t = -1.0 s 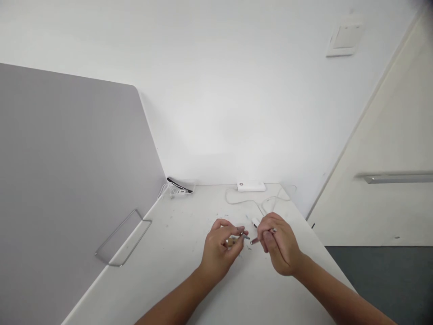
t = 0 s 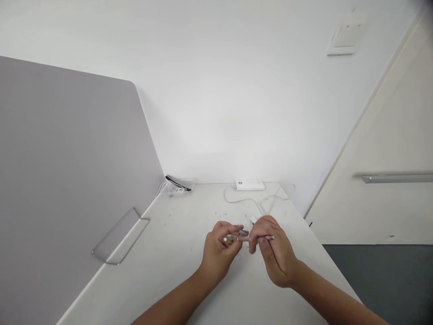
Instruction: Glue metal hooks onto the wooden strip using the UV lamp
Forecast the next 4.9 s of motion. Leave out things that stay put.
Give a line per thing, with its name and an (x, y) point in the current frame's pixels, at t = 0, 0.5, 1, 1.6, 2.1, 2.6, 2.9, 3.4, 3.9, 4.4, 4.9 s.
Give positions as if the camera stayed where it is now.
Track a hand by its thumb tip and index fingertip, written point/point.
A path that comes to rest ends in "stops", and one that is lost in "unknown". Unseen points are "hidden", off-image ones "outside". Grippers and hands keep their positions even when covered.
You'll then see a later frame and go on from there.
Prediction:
pink pen-shaped tool: (256, 238) (261, 233) (264, 220) (262, 223) (262, 237) (258, 243) (267, 232) (266, 234) (264, 257) (265, 257) (268, 248)
left hand: (243, 237)/(245, 234) (244, 235)/(245, 239) (245, 239)/(248, 241) (245, 239)/(248, 242) (246, 241)/(249, 241) stops
right hand: (261, 238)/(253, 246) (265, 228)/(259, 239) (267, 219)/(259, 226) (266, 224)/(258, 229) (264, 239)/(253, 239) (262, 242)/(255, 249) (269, 232)/(263, 241) (267, 234)/(260, 237) (270, 262)/(258, 263) (268, 254)/(262, 263) (269, 243)/(264, 255)

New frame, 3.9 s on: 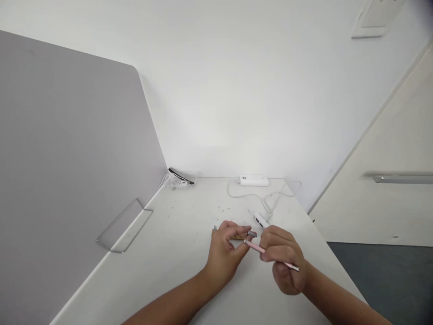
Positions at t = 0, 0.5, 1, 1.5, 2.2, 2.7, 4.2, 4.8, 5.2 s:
pink pen-shaped tool: (271, 255) (272, 254) (274, 245) (278, 228) (266, 227) (264, 227) (259, 235) stops
small metal hook piece with grey tip: (252, 234) (251, 234) (251, 234) (247, 229) (235, 219) (234, 236) stops
left hand: (252, 237)/(255, 235) (252, 237)/(254, 234) (251, 237)/(254, 234) (246, 231)/(249, 226) (239, 224)/(238, 223) (238, 246)/(232, 241) (237, 251)/(232, 246) (236, 246)/(233, 243) (233, 243)/(233, 240)
right hand: (277, 260)/(264, 261) (275, 252)/(268, 261) (276, 241)/(270, 252) (281, 226)/(273, 233) (268, 224)/(261, 230) (265, 224)/(259, 229) (260, 232)/(254, 239) (263, 233)/(255, 241) (263, 234)/(256, 241)

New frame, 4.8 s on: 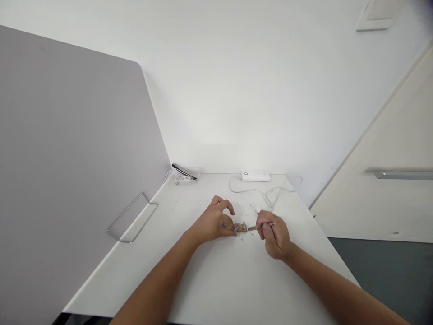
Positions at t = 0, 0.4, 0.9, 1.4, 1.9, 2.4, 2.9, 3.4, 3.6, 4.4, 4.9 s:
pink pen-shaped tool: (261, 227) (261, 228) (261, 229) (257, 208) (248, 211) (247, 214) stops
left hand: (238, 237)/(235, 234) (235, 234)/(235, 232) (236, 233)/(235, 231) (236, 233)/(236, 230) (236, 232)/(235, 231) (237, 230)/(236, 231) (235, 229)/(235, 230) (235, 229)/(234, 231) (233, 229)/(233, 232) stops
right hand: (264, 224)/(257, 231) (264, 225)/(258, 232) (263, 226)/(257, 234) (250, 223)/(252, 213) (245, 231)/(244, 215) (245, 231)/(243, 216) stops

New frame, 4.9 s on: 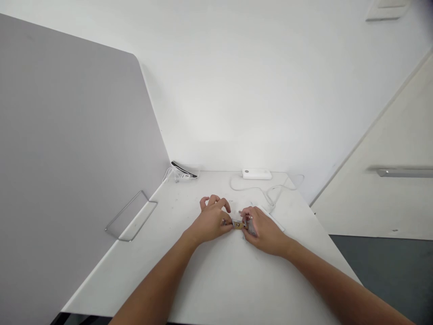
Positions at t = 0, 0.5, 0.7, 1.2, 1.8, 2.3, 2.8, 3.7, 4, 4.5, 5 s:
pink pen-shaped tool: (246, 215) (246, 215) (246, 215) (246, 215) (247, 215) (247, 215) (247, 214) (247, 214) (247, 213) (248, 213) (254, 206)
small metal hook piece with grey tip: (233, 223) (231, 222) (230, 222) (229, 222) (227, 222) (228, 220) (236, 219) (236, 220) (238, 218) (238, 208) (238, 208)
left hand: (231, 226)/(228, 230) (230, 224)/(231, 225) (229, 224)/(230, 226) (227, 224)/(229, 227) (226, 224)/(228, 227) (227, 221)/(228, 224) (236, 225)/(238, 221) (237, 223)/(235, 227) (236, 220)/(238, 223) (237, 210)/(237, 209) (241, 210)/(237, 213)
right hand: (247, 230)/(241, 216) (247, 230)/(242, 217) (247, 230)/(242, 218) (247, 230)/(242, 217) (247, 230)/(243, 218) (247, 230)/(243, 217) (247, 230)/(243, 217) (247, 230)/(244, 218) (245, 228)/(244, 217) (248, 230)/(244, 216) (249, 225)/(249, 210)

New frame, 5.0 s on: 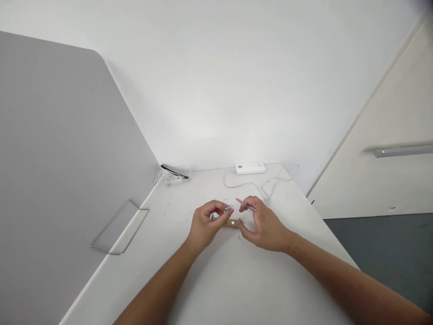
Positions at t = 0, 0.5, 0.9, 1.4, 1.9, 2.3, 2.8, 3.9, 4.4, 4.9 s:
pink pen-shaped tool: (246, 205) (253, 201) (257, 203) (256, 204) (254, 207) (254, 211) (251, 208) (247, 215) stops
right hand: (243, 225)/(241, 210) (246, 214)/(249, 205) (260, 204)/(255, 203) (258, 205)/(253, 205) (255, 206)/(250, 208) (255, 208)/(250, 213) (249, 207)/(250, 213) (246, 214)/(247, 218) stops

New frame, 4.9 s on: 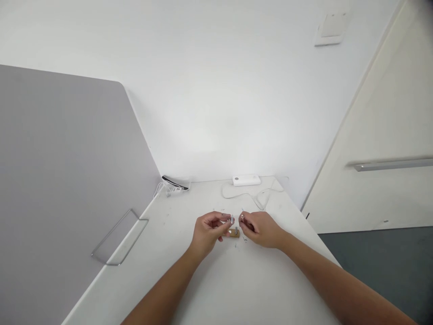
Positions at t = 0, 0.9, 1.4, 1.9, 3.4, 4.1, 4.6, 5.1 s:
pink pen-shaped tool: (242, 222) (242, 220) (242, 215) (230, 201) hidden hidden hidden hidden
small metal hook piece with grey tip: (231, 220) (230, 216) (226, 213) (220, 211) (224, 215) stops
left hand: (233, 221)/(230, 219) (232, 219)/(230, 219) (229, 214)/(227, 215) (223, 212)/(223, 214) (226, 216)/(225, 219) stops
right hand: (242, 224)/(245, 227) (241, 221)/(243, 227) (241, 212)/(241, 218) (228, 196)/(229, 203) (244, 185)/(254, 191) (243, 205)/(245, 199) (248, 208)/(246, 200) (250, 205)/(246, 199)

